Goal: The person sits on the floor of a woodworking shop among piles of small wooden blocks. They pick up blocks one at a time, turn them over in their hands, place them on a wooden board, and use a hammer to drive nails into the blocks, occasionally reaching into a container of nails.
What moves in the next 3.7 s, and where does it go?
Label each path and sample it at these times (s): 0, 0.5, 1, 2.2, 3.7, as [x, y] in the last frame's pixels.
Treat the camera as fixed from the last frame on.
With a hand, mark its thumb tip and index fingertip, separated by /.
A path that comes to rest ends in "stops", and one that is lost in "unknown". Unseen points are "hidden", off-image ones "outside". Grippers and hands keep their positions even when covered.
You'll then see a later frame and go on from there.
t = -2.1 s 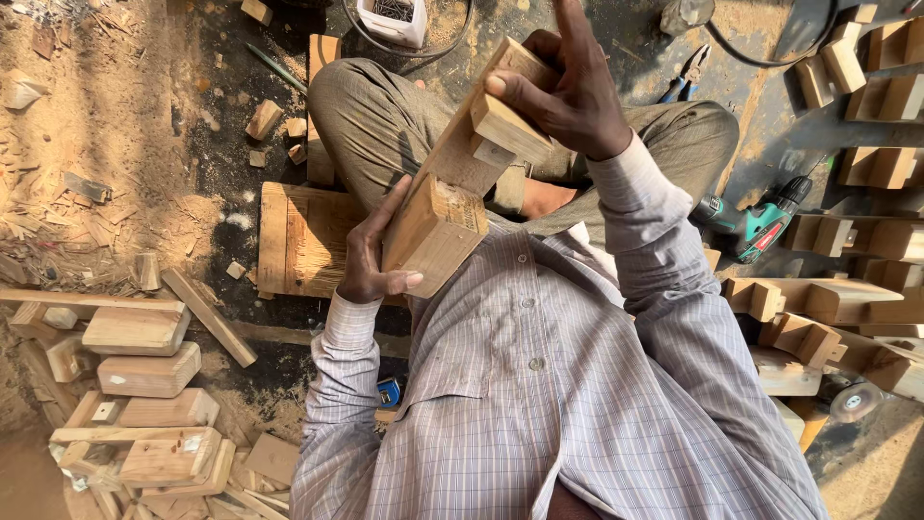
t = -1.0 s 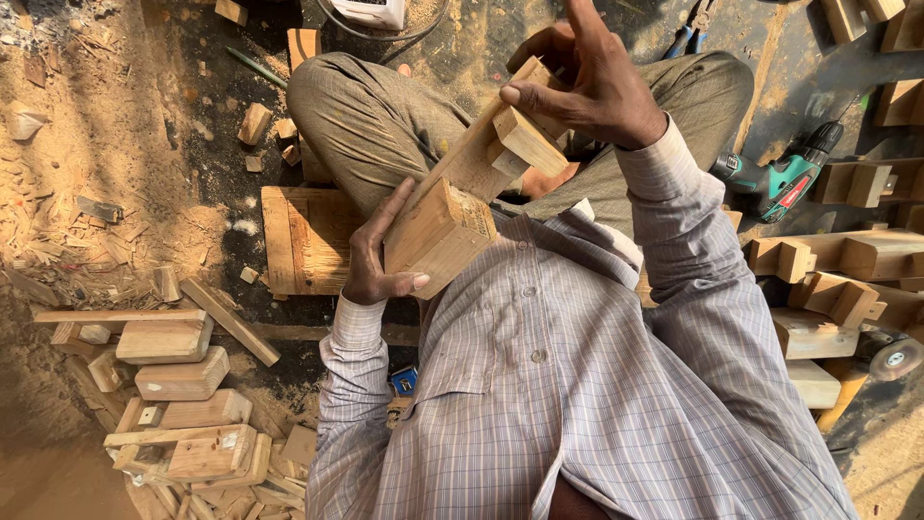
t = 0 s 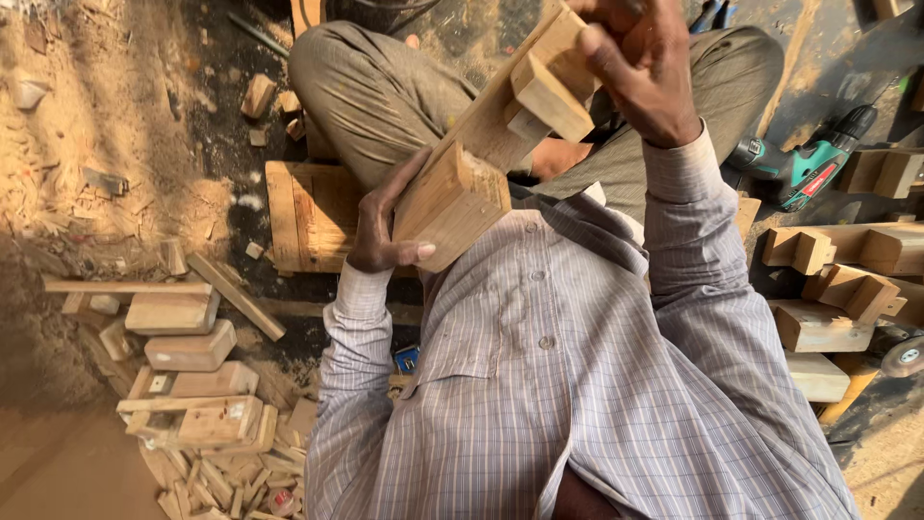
wooden plank with attached blocks: [488, 140] [520, 97] [527, 98] [558, 59] [572, 60]
left hand: [428, 247]/[421, 150] [437, 207]/[467, 115] [514, 182]/[521, 118] [542, 211]/[537, 165] [551, 138]/[504, 41]
right hand: [620, 24]/outside [601, 75]/[524, 29] [565, 62]/[530, 27] outside [636, 25]/outside

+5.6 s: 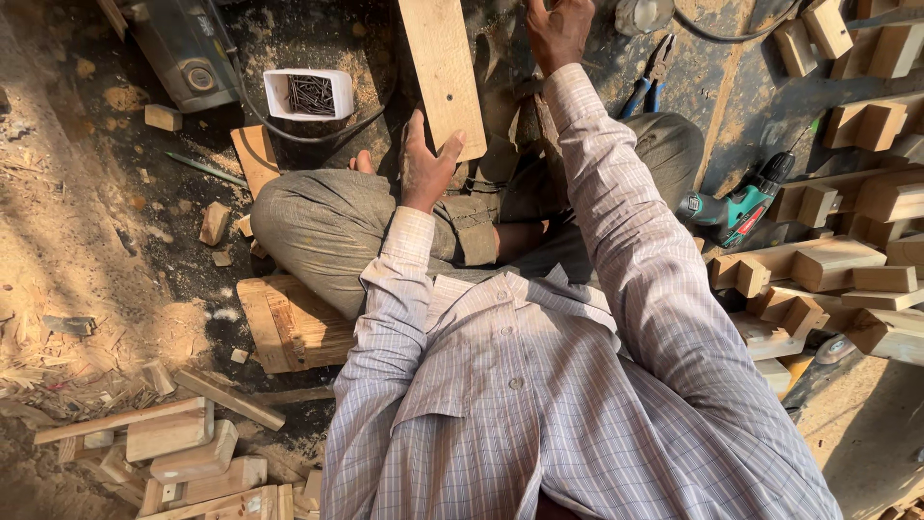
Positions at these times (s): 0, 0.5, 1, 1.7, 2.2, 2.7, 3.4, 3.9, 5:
wooden plank with attached blocks: [440, 65] [433, 42] [435, 51] [441, 84] stops
small wooden block: hidden hidden outside [535, 221] [501, 257] [496, 227] [491, 225] [496, 239] [527, 297]
left hand: [462, 132]/[418, 106] [460, 124]/[417, 105] [455, 133]/[414, 110] [555, 273]/[525, 170] [514, 311]/[487, 200] [507, 278]/[484, 180] [501, 276]/[479, 177] [501, 297]/[491, 184] [514, 372]/[517, 237]

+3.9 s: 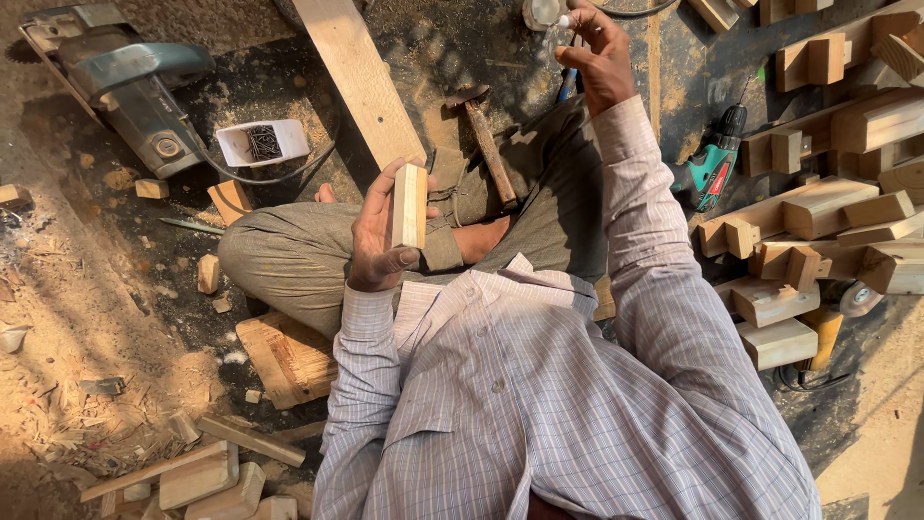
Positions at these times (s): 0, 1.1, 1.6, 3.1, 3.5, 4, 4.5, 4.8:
small wooden block: [409, 207] [437, 252] [442, 253] [443, 262] [448, 264] [443, 269] [438, 260] [434, 258]
left hand: [412, 256]/[403, 160] [435, 326]/[422, 199] [434, 326]/[424, 199] [432, 329]/[426, 208] [448, 332]/[430, 212] [439, 339]/[424, 217] [436, 324]/[421, 210] [431, 319]/[419, 207]
right hand: [552, 48]/[560, 21] [466, 288]/[443, 241] [458, 312]/[442, 267] [457, 277]/[465, 238] [467, 310]/[457, 282] [466, 277]/[461, 254] [464, 265]/[464, 238] [470, 246]/[464, 229]

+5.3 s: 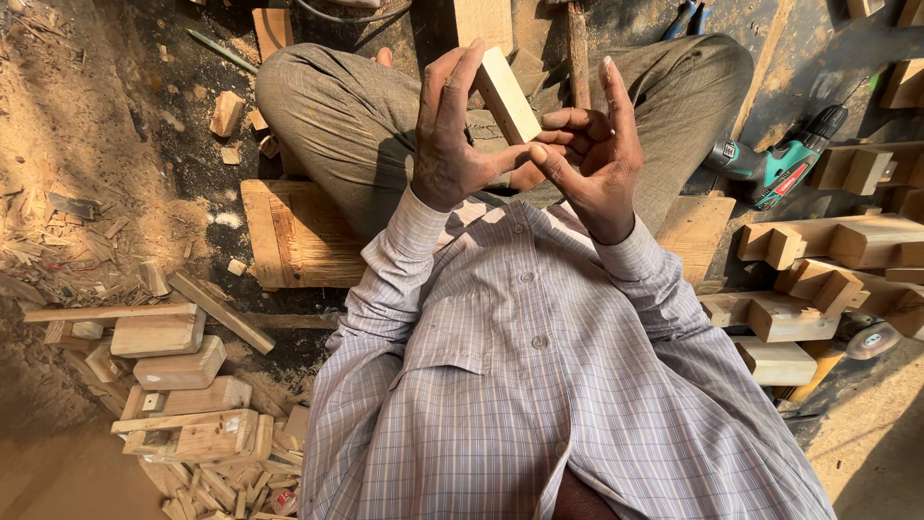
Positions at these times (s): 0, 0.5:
small wooden block: [507, 95] [497, 57]
left hand: [544, 148]/[479, 46] [497, 91]/[456, 25]
right hand: [538, 152]/[608, 64] [543, 83]/[597, 22]

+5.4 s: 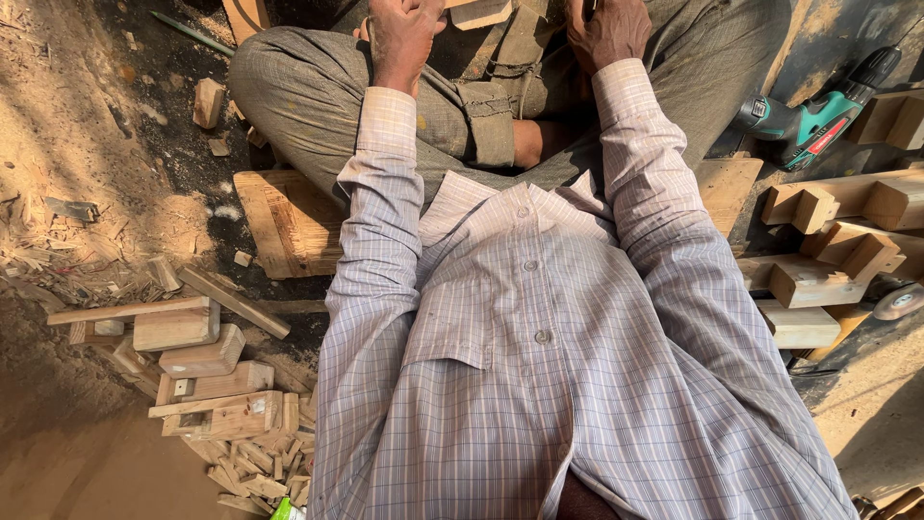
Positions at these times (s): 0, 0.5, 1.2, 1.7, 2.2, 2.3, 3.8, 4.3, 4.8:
wooden-handled hammer: hidden [588, 14] [588, 14] outside outside outside [629, 20] [628, 11] [632, 7]

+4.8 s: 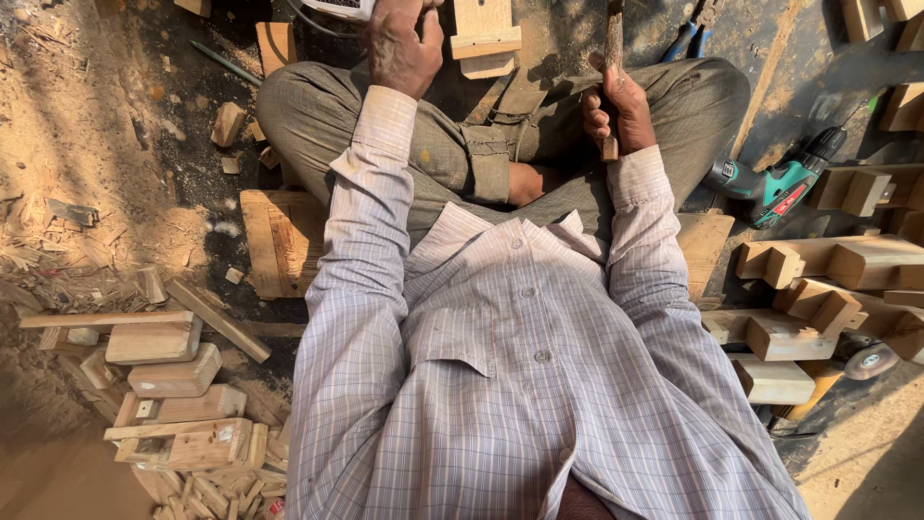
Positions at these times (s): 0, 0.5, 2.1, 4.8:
wooden-handled hammer: [612, 69] [612, 73] [606, 74] [560, 70]
left hand: [438, 6]/outside [495, 36]/[496, 26] [490, 42]/[496, 26] [488, 57]/[474, 42]
right hand: [613, 61]/[589, 45] [610, 69]/[589, 52] [604, 67]/[585, 50] [557, 112]/[598, 62]

